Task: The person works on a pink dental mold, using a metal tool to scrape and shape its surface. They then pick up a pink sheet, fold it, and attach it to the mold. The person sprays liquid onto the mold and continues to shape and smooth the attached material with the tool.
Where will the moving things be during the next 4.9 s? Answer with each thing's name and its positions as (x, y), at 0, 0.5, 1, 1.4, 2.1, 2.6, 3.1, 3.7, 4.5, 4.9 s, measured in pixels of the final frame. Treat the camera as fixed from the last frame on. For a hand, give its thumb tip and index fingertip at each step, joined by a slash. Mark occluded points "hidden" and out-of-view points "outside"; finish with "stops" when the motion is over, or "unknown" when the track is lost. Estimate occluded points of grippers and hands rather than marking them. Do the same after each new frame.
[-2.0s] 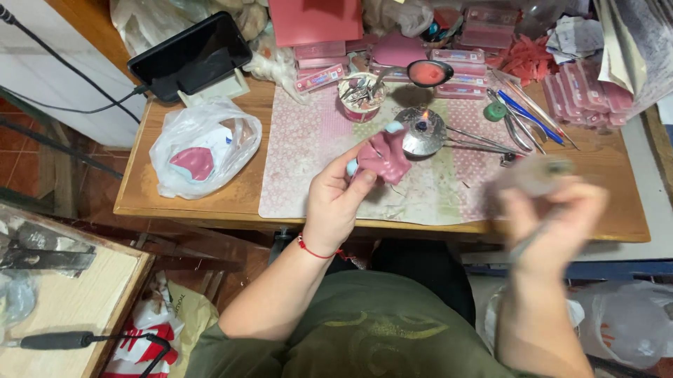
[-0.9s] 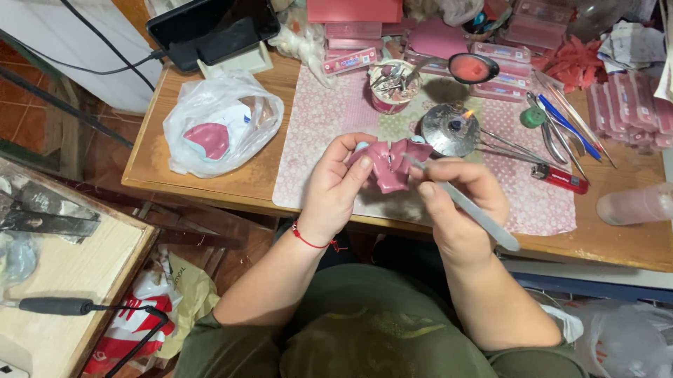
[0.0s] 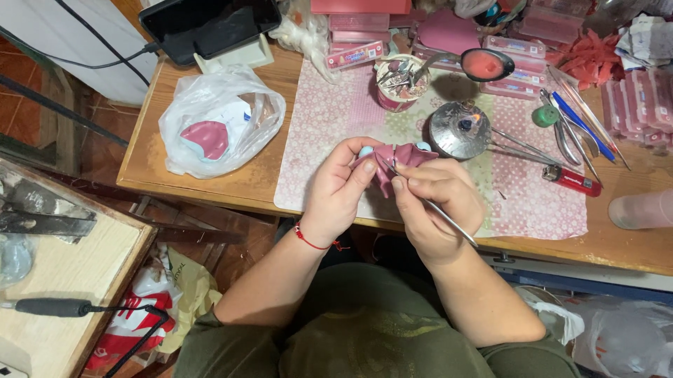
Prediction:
pink wax-covered blue dental mold: (395, 164) (391, 162) (392, 164) (393, 166) (395, 170) (394, 183) (406, 205) (423, 226) (440, 212) (428, 215)
metal wax knife: (434, 208) (431, 208) (433, 212) (437, 216) (446, 212) (479, 211) (453, 198) (547, 211) (501, 253) (486, 252)
left hand: (376, 162)/(382, 142) (368, 162)/(372, 143) (369, 165)/(372, 147) (369, 164)/(371, 147) (371, 166)/(376, 151) (374, 168)/(386, 154) (409, 194)/(413, 178) (414, 209)/(420, 188) (425, 213)/(430, 178) (418, 211)/(428, 198)
right hand: (392, 173)/(406, 187) (392, 177)/(406, 193) (398, 184)/(411, 199) (403, 192)/(416, 205) (412, 196)/(421, 205) (425, 207)/(431, 209) (409, 204)/(446, 197) (524, 211)/(550, 210) (448, 226)/(487, 256) (438, 227)/(475, 253)

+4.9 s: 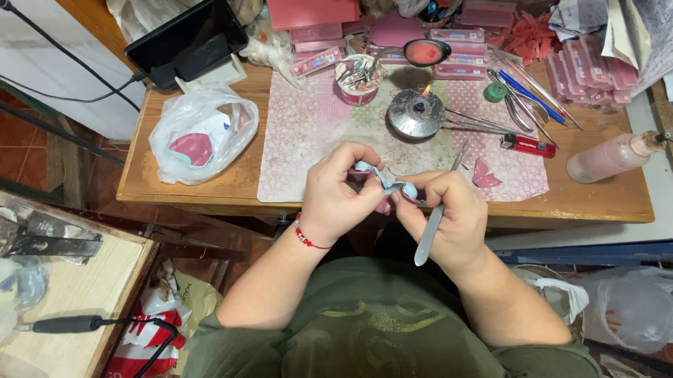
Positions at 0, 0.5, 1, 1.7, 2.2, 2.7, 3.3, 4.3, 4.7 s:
pink wax-covered blue dental mold: (386, 184) (387, 191) (410, 194) (433, 176) (430, 152) (416, 149) (411, 144) (394, 161) (388, 166)
metal wax knife: (440, 208) (436, 198) (457, 182) (525, 194) (610, 192) (481, 223) (502, 219) (493, 214) (471, 221)
translucent squeeze bottle with metal nozzle: (611, 158) (611, 158) (611, 158) (611, 158) (589, 163) (439, 205) (466, 194) (613, 160) (613, 160)
left hand: (379, 183)/(383, 168) (365, 176)/(376, 161) (386, 176)/(399, 156) (420, 197)/(425, 180) (414, 174)/(417, 164) (405, 173)/(414, 174) (402, 167)/(410, 166) (393, 184)/(389, 186) (380, 196)/(387, 195)
right hand: (397, 193)/(429, 210) (396, 189)/(425, 196) (422, 172)/(446, 176) (493, 159)/(488, 170) (571, 167)/(616, 183) (426, 225)/(474, 218) (449, 212)/(494, 211) (472, 217)/(463, 194) (425, 208)/(448, 203)

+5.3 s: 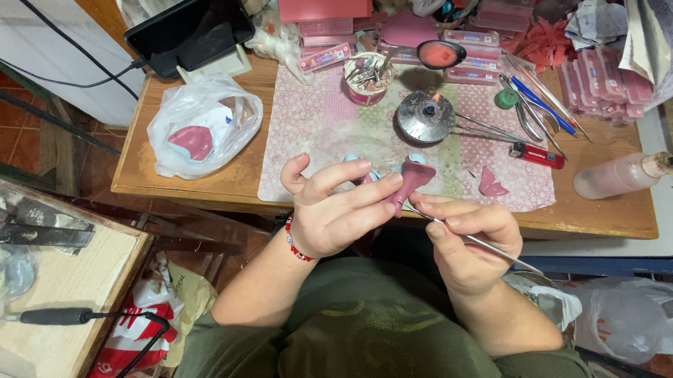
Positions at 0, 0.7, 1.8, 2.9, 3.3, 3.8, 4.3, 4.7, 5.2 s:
pink wax-covered blue dental mold: (397, 181) (389, 186) (392, 180) (418, 187) (393, 170) (394, 160) stops
metal wax knife: (475, 240) (469, 248) (513, 269) (473, 222) (554, 236) (602, 218) (464, 228) (466, 229) (506, 230)
translucent squeeze bottle with metal nozzle: (617, 176) (617, 176) (617, 176) (617, 176) (617, 176) (595, 180) (432, 201) (435, 202) (477, 198)
left hand: (380, 210)/(396, 209) (376, 215)/(389, 214) (392, 200)/(371, 174) (411, 187)/(422, 124) (408, 186)/(414, 144) (389, 137)/(399, 127) (362, 121)/(397, 119) (361, 124)/(393, 121) (414, 158)/(407, 113)
right hand: (430, 225)/(451, 224) (421, 232)/(441, 230) (510, 232)/(478, 205) (430, 204)/(460, 224) (553, 186)/(569, 222) (562, 185)/(616, 206) (418, 216)/(463, 225) (425, 215)/(466, 228) (462, 207)/(503, 222)

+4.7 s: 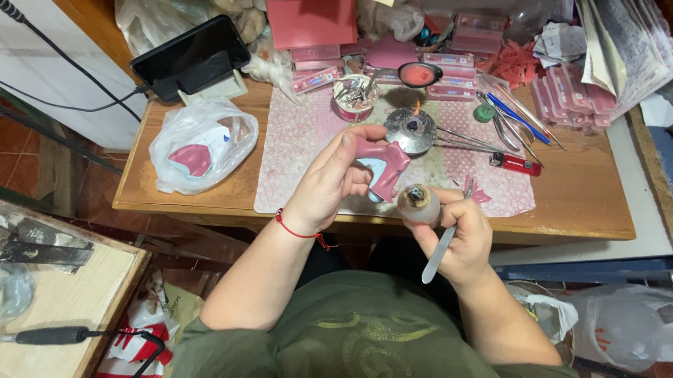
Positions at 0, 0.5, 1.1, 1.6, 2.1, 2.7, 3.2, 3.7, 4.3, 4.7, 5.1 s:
pink wax-covered blue dental mold: (380, 168) (382, 169) (382, 184) (370, 184) (364, 188) (360, 192) (358, 196) (357, 200) (360, 200) (359, 199) (369, 213)
metal wax knife: (448, 231) (486, 232) (473, 238) (459, 244) (432, 246) (422, 247) (426, 238) (436, 237) (444, 242) (462, 235) (457, 216)
translucent squeeze bottle with metal nozzle: (419, 207) (459, 203) (587, 177) stops
left hand: (347, 136)/(377, 134) (396, 166)/(388, 126) (394, 182)/(389, 160) (381, 177)/(376, 153) (374, 181)/(363, 156) (369, 185)/(356, 159) (365, 186)/(356, 166) (369, 191)/(366, 170) (370, 193)/(367, 162) (367, 193)/(357, 164) (374, 209)/(387, 193)
right hand: (410, 219)/(448, 230) (446, 212)/(484, 224) (639, 219)/(661, 203) (425, 225)/(426, 212) (393, 222)/(411, 228) (388, 226)/(399, 234) (395, 224)/(410, 227) (404, 226)/(421, 230) (410, 230)/(427, 234) (427, 221)/(448, 227) (430, 197)/(432, 197)

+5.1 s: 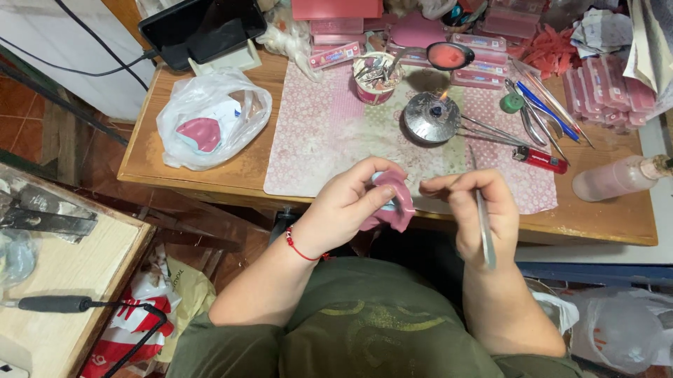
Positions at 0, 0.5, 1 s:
pink wax-covered blue dental mold: (388, 202) (404, 208) (417, 199)
metal wax knife: (482, 210) (461, 205) (486, 211)
left hand: (395, 197)/(409, 181) (408, 206)/(404, 182) (420, 202)/(414, 160)
right hand: (455, 188)/(455, 188) (416, 200)/(449, 194) (442, 194)/(474, 196)

